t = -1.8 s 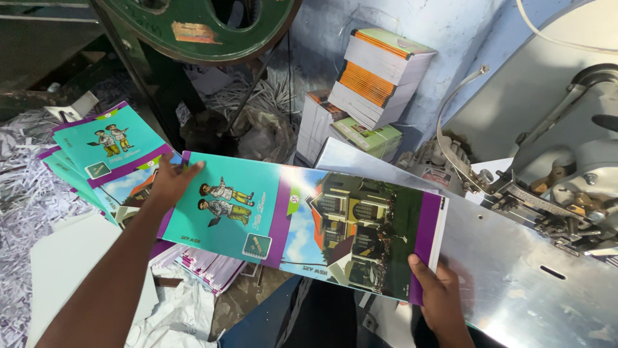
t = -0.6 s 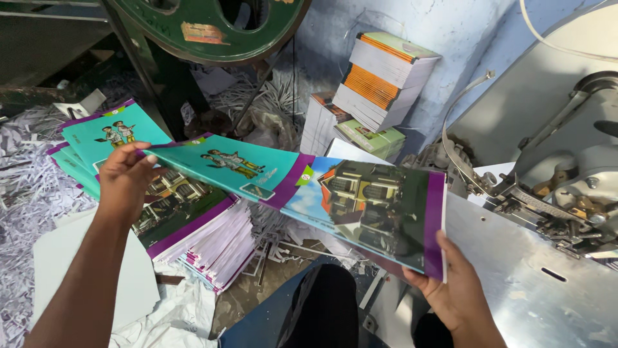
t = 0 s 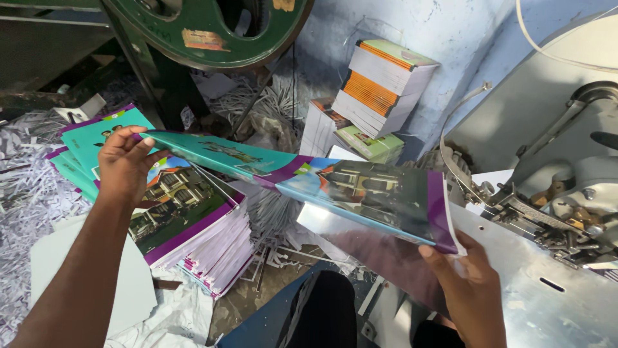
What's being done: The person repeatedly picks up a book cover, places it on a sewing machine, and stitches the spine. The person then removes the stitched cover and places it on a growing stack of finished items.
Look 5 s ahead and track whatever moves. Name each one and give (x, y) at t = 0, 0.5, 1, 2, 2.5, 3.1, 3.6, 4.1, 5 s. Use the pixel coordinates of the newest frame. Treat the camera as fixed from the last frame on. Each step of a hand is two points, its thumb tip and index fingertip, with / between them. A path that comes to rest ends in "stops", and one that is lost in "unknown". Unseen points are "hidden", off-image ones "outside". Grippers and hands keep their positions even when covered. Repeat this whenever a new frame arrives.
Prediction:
teal and blue notebook cover with pages: (287, 173) (286, 172) (266, 174) (284, 154) (324, 179) (349, 200) (370, 210) (393, 222) (402, 228)
left hand: (148, 139)/(144, 130) (154, 136)/(150, 128) (148, 117)/(144, 106) (177, 74)/(174, 61) (240, 96)/(242, 84) (275, 121)/(282, 111) (291, 126)/(296, 118) (310, 135)/(316, 127) (318, 137)/(324, 130)
right hand: (427, 252)/(443, 232) (440, 261)/(449, 277) (430, 263)/(416, 259) (434, 214)/(426, 199) (454, 222)/(470, 245) (484, 246)/(498, 280) (513, 261)/(537, 289) (546, 282)/(604, 278) (566, 286)/(599, 262)

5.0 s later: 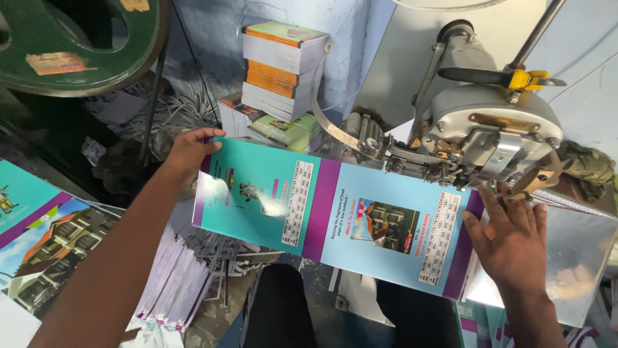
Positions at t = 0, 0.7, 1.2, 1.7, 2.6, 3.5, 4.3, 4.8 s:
teal and blue notebook cover with pages: (322, 211) (324, 210) (351, 215) (370, 219) (386, 221) (409, 230) (427, 233) (454, 240)
left hand: (220, 145)/(225, 135) (220, 146)/(223, 137) (244, 154)/(242, 138) (260, 156)/(257, 141) (274, 158)/(270, 142) (295, 164)/(291, 146) (303, 184)/(303, 165) (328, 192)/(331, 172)
right hand: (464, 217)/(484, 187) (468, 217)/(488, 187) (500, 222)/(525, 203) (522, 225)/(546, 199) (472, 213)/(502, 185) (481, 219)/(509, 203) (494, 209)/(524, 203) (454, 205)/(481, 183)

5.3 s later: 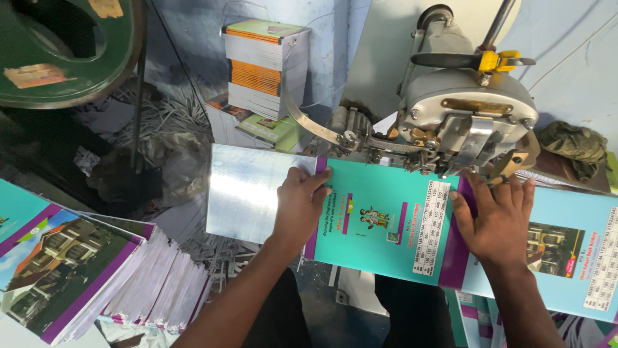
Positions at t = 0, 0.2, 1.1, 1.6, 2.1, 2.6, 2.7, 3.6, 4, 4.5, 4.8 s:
teal and blue notebook cover with pages: (458, 232) (459, 234) (496, 237) (510, 243) (517, 247) (554, 250) (564, 252) (585, 259) (588, 258) (596, 261) (610, 265)
left hand: (329, 191)/(329, 171) (329, 190)/(329, 170) (358, 196)/(360, 176) (373, 201)/(377, 180) (377, 204)/(379, 182) (395, 208)/(400, 186) (402, 209)/(407, 186) (419, 216)/(425, 192) (419, 215)/(425, 190) (427, 216)/(433, 193) (433, 221)/(437, 198)
right hand: (453, 199)/(470, 172) (454, 196)/(473, 171) (447, 200)/(463, 169) (461, 203)/(476, 175) (467, 206)/(480, 176) (451, 208)/(467, 177) (444, 211)/(465, 177) (459, 216)/(481, 181) (462, 217)/(485, 183) (550, 243)/(545, 190) (575, 248)/(563, 189)

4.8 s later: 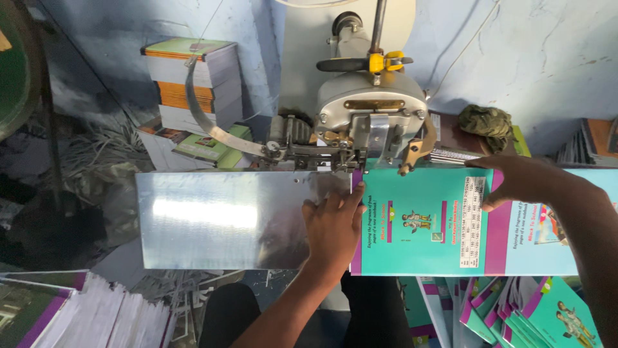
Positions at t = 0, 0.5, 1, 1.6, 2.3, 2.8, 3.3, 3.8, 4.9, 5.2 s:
teal and blue notebook cover with pages: (497, 222) (524, 240) (603, 306) outside outside (601, 347) outside outside hidden hidden
left hand: (362, 209)/(361, 187) (382, 219)/(375, 188) (434, 247)/(440, 206) (435, 255)/(438, 207) (438, 253)/(439, 207) (431, 256)/(434, 208) (366, 237)/(369, 234) (287, 223)/(287, 218) (115, 301)/(89, 271) outside/(2, 324)
right hand: (484, 212)/(470, 162) (541, 220)/(543, 200) outside outside outside (602, 323)/(606, 315) (512, 251)/(510, 240) (383, 227)/(376, 211) (230, 219)/(220, 200) (227, 224)/(219, 203)

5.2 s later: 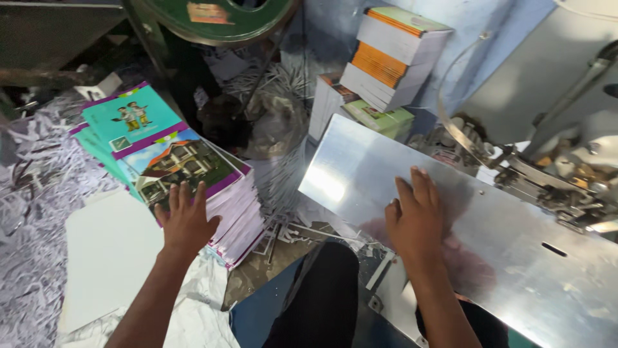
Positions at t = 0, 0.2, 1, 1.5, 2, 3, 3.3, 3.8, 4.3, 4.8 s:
teal and blue notebook cover with pages: (152, 142) (152, 142) (143, 147) (149, 152) (157, 173) (214, 183) (224, 184) (228, 185) (235, 186) (236, 186)
left hand: (220, 220)/(201, 182) (200, 231)/(179, 196) (169, 214)/(138, 213) (172, 214)/(168, 218) (204, 231)/(203, 228) (268, 177)/(269, 140) (281, 174)/(286, 151) (285, 182)/(291, 154) (289, 182)/(288, 164) (293, 185)/(289, 168)
right hand: (395, 201)/(398, 180) (390, 204)/(394, 181) (359, 212)/(370, 186) (284, 224)/(286, 207) (236, 218)/(235, 220) (303, 219)/(303, 201) (321, 220)/(321, 202) (326, 221)/(326, 204) (333, 224)/(335, 205) (336, 221)/(341, 199)

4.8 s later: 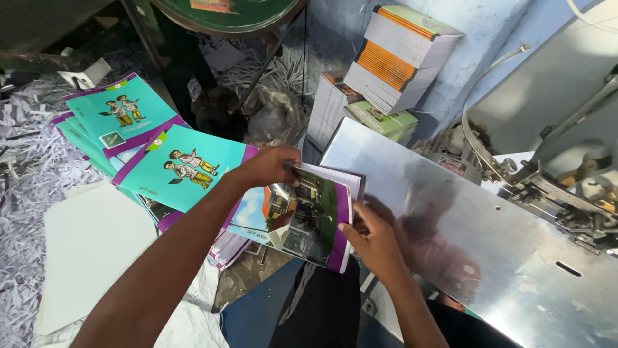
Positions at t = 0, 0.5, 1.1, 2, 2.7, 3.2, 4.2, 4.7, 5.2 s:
teal and blue notebook cover with pages: (238, 186) (256, 190) (298, 204) (329, 206) (332, 191) (327, 178) (284, 159) (252, 135) (258, 121)
left hand: (296, 187)/(293, 169) (318, 182)/(315, 166) (323, 176)/(311, 160) (236, 137)/(225, 144) (188, 162)/(198, 153) (180, 116)/(179, 105) (154, 62)/(151, 52) (120, 49)/(114, 38) (129, 33)/(124, 22)
right hand: (341, 227)/(347, 204) (355, 244)/(353, 251) (423, 273)/(417, 280) (468, 282)/(458, 283) (467, 276)/(457, 281) (511, 269)/(471, 264) (476, 289)/(473, 260) (425, 250)/(416, 231) (422, 228)/(412, 210)

